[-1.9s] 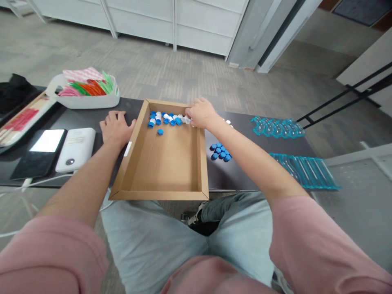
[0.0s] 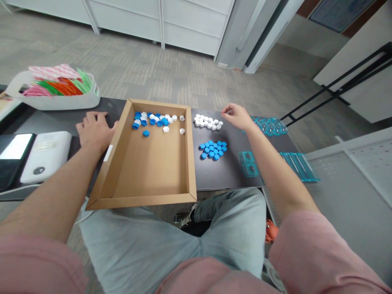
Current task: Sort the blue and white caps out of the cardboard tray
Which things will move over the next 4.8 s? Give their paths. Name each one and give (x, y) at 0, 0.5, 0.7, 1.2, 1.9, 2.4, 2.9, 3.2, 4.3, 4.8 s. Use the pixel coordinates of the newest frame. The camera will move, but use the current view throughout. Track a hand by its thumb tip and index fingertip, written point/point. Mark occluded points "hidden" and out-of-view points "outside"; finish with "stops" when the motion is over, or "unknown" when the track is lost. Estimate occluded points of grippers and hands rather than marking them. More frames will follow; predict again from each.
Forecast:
white bottle cap: (182, 131) (179, 127) (178, 126) (226, 127) hidden hidden hidden hidden hidden hidden
white bottle cap: (166, 129) (166, 129) (166, 129) (166, 129) (166, 129) (166, 129) (166, 129) (166, 129) (225, 116) (219, 123)
pile of white caps: (208, 123) (208, 123) (208, 123) (208, 123) (203, 121) (197, 120) (202, 122) (208, 124) stops
right hand: (219, 118)/(220, 115) (179, 131)/(177, 130) (181, 127)/(177, 125) (226, 130)/(222, 121) (200, 131)/(203, 115) (192, 127)/(192, 114) (198, 126)/(197, 116) (191, 109)/(189, 99) (222, 118)/(223, 116) (224, 129)/(229, 121)

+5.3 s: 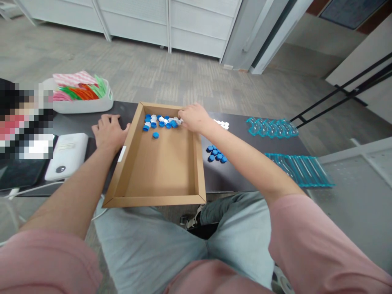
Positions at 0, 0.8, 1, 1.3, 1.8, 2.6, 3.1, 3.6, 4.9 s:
white bottle cap: (185, 120) (189, 120) (191, 120) (231, 127) (229, 132) (229, 132) hidden hidden hidden
white bottle cap: (179, 123) (179, 123) (179, 123) (179, 123) (179, 123) (204, 116) (231, 129) hidden hidden
white bottle cap: (176, 118) (176, 118) (176, 118) (176, 118) (176, 118) (176, 118) (176, 118) (176, 118) (234, 124)
right hand: (185, 120)/(181, 121) (183, 121)/(179, 121) (195, 120)/(191, 117) (230, 130)/(229, 125) (217, 123)/(215, 116) (202, 122)/(199, 117) (230, 131)/(235, 126) (194, 118)/(191, 115) (231, 126)/(233, 123)

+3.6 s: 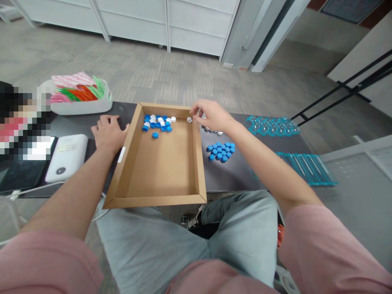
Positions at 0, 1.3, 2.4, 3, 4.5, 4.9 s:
white bottle cap: (173, 119) (234, 123) (231, 129) (228, 128) hidden hidden
blue bottle cap: (169, 129) (169, 129) (169, 129) (169, 129) (184, 123) (238, 171)
right hand: (194, 118)/(191, 115) (231, 124)/(234, 122) (230, 123)/(234, 121) (231, 123)/(233, 120) (186, 128)/(181, 121) (237, 171)/(232, 168)

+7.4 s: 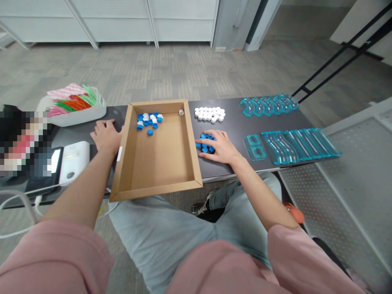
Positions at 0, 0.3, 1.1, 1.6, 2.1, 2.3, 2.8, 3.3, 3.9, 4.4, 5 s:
blue bottle cap: (150, 132) (150, 132) (151, 143) (232, 143) (223, 143) stops
white bottle cap: hidden hidden hidden hidden hidden hidden (160, 126) (232, 102) (229, 115) hidden hidden
pile of white caps: (209, 114) (209, 114) (209, 114) (209, 114) (209, 114) (209, 114) (209, 114) (209, 114) (209, 114) (201, 113) (198, 113)
right hand: (199, 154)/(195, 143) (204, 147)/(202, 134) (155, 143)/(149, 143) (232, 148)/(226, 140) (212, 137)/(203, 128) (174, 124)/(166, 122) (163, 127)/(156, 125) (227, 108)/(227, 102) (226, 119)/(226, 111) (199, 121)/(206, 105) (194, 122)/(192, 107)

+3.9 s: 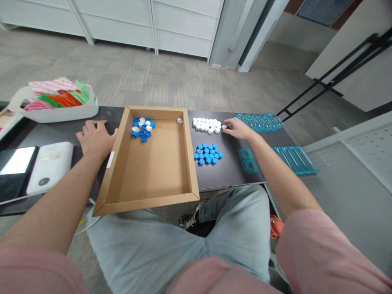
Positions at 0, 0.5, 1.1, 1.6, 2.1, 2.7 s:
pile of white caps: (207, 125) (200, 123) (196, 124) (201, 125) (197, 125) (204, 125)
right hand: (221, 131)/(221, 123) (196, 130)/(203, 115) (190, 130)/(190, 116) (197, 131)/(196, 118) (190, 133)/(189, 120) (207, 96)/(207, 88)

